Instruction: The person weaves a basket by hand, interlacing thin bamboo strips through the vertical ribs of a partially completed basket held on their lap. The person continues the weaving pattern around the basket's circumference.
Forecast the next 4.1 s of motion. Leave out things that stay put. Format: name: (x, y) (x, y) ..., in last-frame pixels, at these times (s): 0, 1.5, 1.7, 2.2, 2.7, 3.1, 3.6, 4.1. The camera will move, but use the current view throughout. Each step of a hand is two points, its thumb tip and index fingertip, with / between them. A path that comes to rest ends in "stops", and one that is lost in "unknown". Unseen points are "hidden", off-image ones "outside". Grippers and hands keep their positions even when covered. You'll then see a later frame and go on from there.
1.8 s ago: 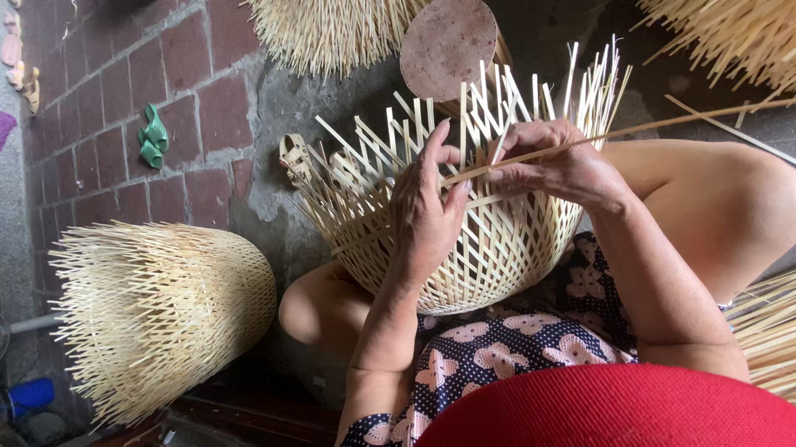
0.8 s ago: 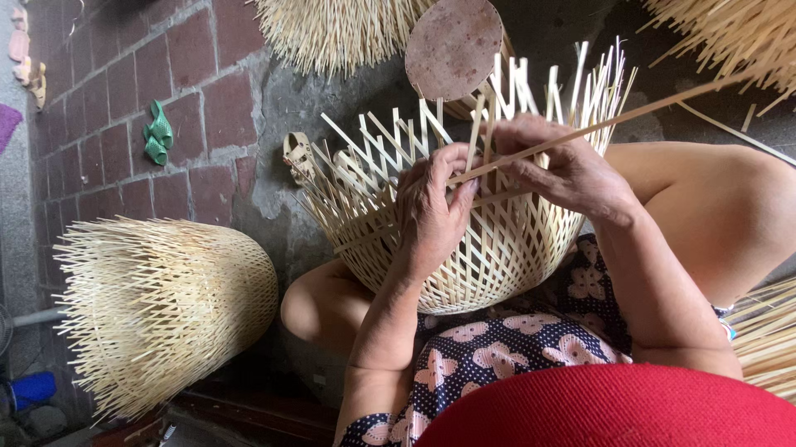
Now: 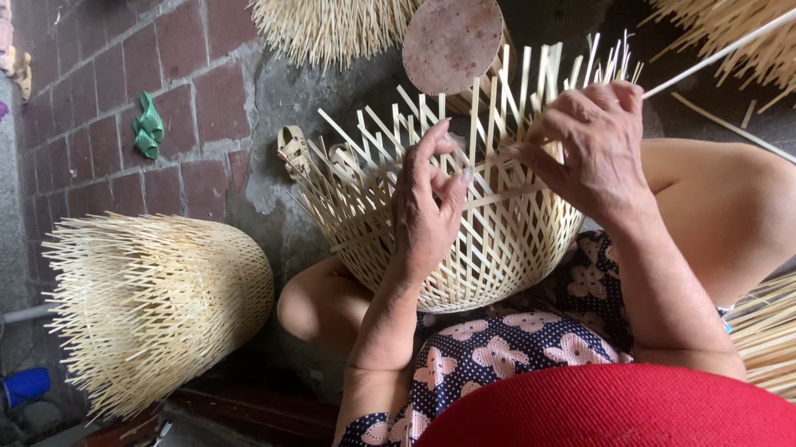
partly woven bamboo basket: (463, 209) (467, 195) (463, 194) (461, 204) (463, 217) (469, 207) (468, 200) (441, 219)
long thin bamboo strip: (647, 94) (645, 87) (638, 87) (622, 101) (608, 117) (600, 123) (593, 94) (550, 117)
left hand: (468, 170)/(438, 121) (454, 195)/(443, 190) (454, 194)/(442, 188) (340, 236)/(305, 220) (354, 226)/(353, 220) (367, 193)/(366, 186) (364, 221)/(348, 216) (411, 202)/(385, 179)
right hand: (516, 148)/(536, 142) (652, 131)/(646, 134) (625, 97)/(614, 82) (616, 96)/(580, 81) (625, 97)/(584, 91) (601, 103)/(589, 104) (581, 96)/(575, 89) (544, 120)/(539, 99)

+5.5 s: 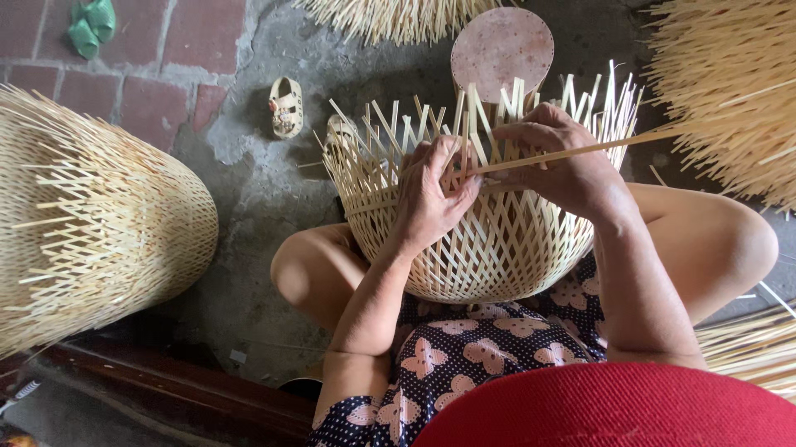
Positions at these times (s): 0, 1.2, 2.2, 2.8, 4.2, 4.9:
long thin bamboo strip: (609, 145) (581, 162) (644, 119) (605, 152) (617, 134) (614, 138)
left hand: (480, 179)/(464, 150) (479, 177)/(464, 131) (476, 173)/(462, 127) (435, 192)/(415, 179) (480, 173)/(470, 113) (491, 174)/(491, 145)
right hand: (494, 186)/(497, 134) (542, 183)/(540, 179) (574, 155)/(585, 136) (562, 160)/(554, 165) (496, 161)/(506, 149) (512, 153)/(520, 144)

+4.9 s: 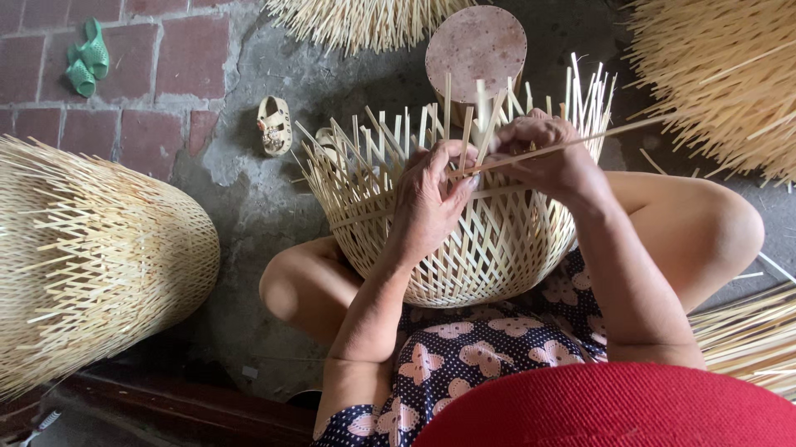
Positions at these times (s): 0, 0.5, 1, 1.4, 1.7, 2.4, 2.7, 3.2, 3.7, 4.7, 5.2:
partly woven bamboo basket: (458, 209) (453, 212) (433, 190) (446, 187) (454, 209) (456, 214) (463, 212) (473, 206) (469, 214) (460, 207) (453, 210)
long thin bamboo strip: (591, 137) (580, 145) (528, 139) (544, 139) (598, 140) (648, 124) (620, 128) (617, 135) (627, 149) (642, 124) (635, 130)
left hand: (474, 181)/(470, 153) (474, 176)/(468, 159) (481, 158)/(469, 136) (484, 157)/(471, 128) (474, 169)/(476, 138) (466, 171)/(444, 124) (445, 166)/(426, 127) (496, 265)/(464, 211) (479, 223)/(440, 187) (498, 211)/(481, 173) (498, 209)/(485, 173)
right hand: (493, 158)/(500, 149) (502, 161)/(506, 162) (518, 159)/(523, 160) (516, 164)/(515, 150) (487, 148)/(504, 136) (517, 161)/(540, 151) (527, 158)/(535, 161) (531, 156)/(538, 158) (534, 159)/(549, 160) (483, 150)/(489, 149) (480, 154)/(476, 138)

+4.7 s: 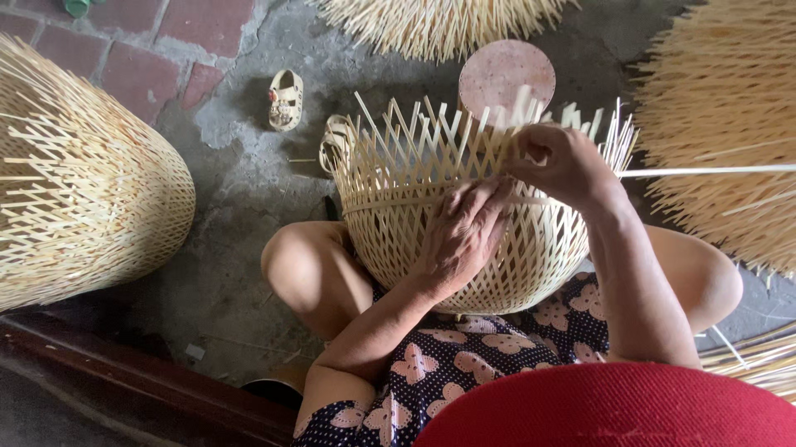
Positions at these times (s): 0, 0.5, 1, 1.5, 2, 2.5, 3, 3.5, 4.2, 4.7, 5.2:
partly woven bamboo basket: (473, 211) (468, 211) (470, 209) (470, 208) (467, 205) (460, 210) (465, 207) (462, 205) (488, 209) (500, 212) (504, 212)
long thin bamboo strip: (647, 173) (644, 175) (641, 174) (656, 172) (644, 171) (622, 171) (638, 170) (651, 167) (635, 185) (631, 177) (642, 172)
left hand: (508, 222)/(505, 182) (510, 219)/(510, 183) (511, 213)/(518, 179) (514, 210)/(522, 178) (500, 209)/(501, 189) (486, 211)/(486, 186) (495, 218)/(488, 184) (486, 217)/(473, 184) (507, 197)/(516, 163) (514, 185)/(515, 174) (522, 186)/(534, 155)
right hand: (506, 165)/(510, 165) (505, 166)/(504, 152) (516, 150)/(513, 149) (500, 160)/(505, 161) (483, 163)/(495, 136) (492, 154)/(490, 157) (473, 163)/(478, 159) (574, 145)/(581, 137) (561, 179)/(567, 175) (556, 181)/(561, 167) (562, 182)/(562, 186)

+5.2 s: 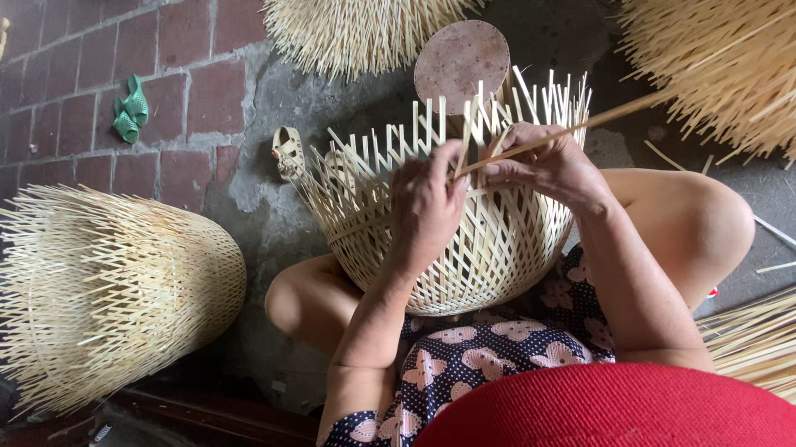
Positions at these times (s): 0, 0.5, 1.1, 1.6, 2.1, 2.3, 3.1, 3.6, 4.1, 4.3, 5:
partly woven bamboo basket: (448, 211) (446, 214) (445, 217) (467, 218) (442, 225) (447, 218) (461, 211) (464, 208) (451, 222) stops
long thin bamboo strip: (578, 125) (582, 120) (587, 133) (545, 125) (672, 99) (631, 127) (630, 115) (640, 110) (635, 117) (626, 117) (628, 111)
left hand: (466, 177)/(458, 147) (472, 177)/(466, 162) (475, 181)/(464, 137) (477, 171)/(476, 150) (468, 171)/(469, 144) (467, 175)/(460, 142) (472, 176)/(464, 140) (474, 175)/(466, 138) (479, 179)/(460, 136) (441, 184)/(404, 156) (318, 221)/(311, 214)
right hand: (493, 166)/(497, 168) (492, 162)/(489, 161) (483, 162)/(485, 149) (507, 162)/(502, 154) (522, 171)/(525, 167) (522, 155)/(527, 147) (528, 221)/(536, 215) (531, 224)/(534, 214) (576, 178)/(579, 168) (602, 160)/(599, 151) (622, 121)/(611, 114)

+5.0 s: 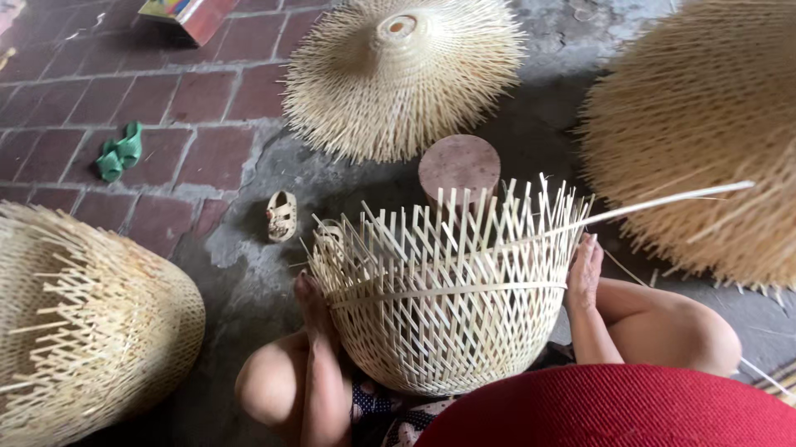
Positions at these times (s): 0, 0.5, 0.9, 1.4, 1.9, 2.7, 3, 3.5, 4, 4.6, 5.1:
partly woven bamboo basket: (448, 296) (451, 296) (450, 298) (440, 301) (452, 281) (451, 269) (453, 281) (448, 283) (438, 281) (438, 285) (442, 287)
long thin bamboo strip: (597, 219) (609, 222) (611, 226) (591, 218) (584, 209) (573, 192) (570, 210) (564, 210) (554, 213) (549, 218) (540, 221)
left hand: (322, 274)/(312, 267) (328, 288)/(322, 283) (329, 292)/(323, 287) (322, 294)/(317, 289) (332, 296)/(329, 291) (334, 274)/(317, 261) (391, 280)/(362, 257) (442, 264)/(425, 226) (442, 262)/(427, 238) (450, 264)/(437, 233) (449, 261)/(442, 236)
right hand: (593, 226)/(582, 221) (613, 242)/(602, 233) (601, 252)/(587, 243) (552, 230)/(536, 227) (471, 234)/(459, 238) (575, 214)/(557, 209) (575, 222)/(553, 226) (603, 231)/(596, 218) (474, 250)/(478, 228) (462, 256)/(465, 244) (474, 251)/(476, 250)

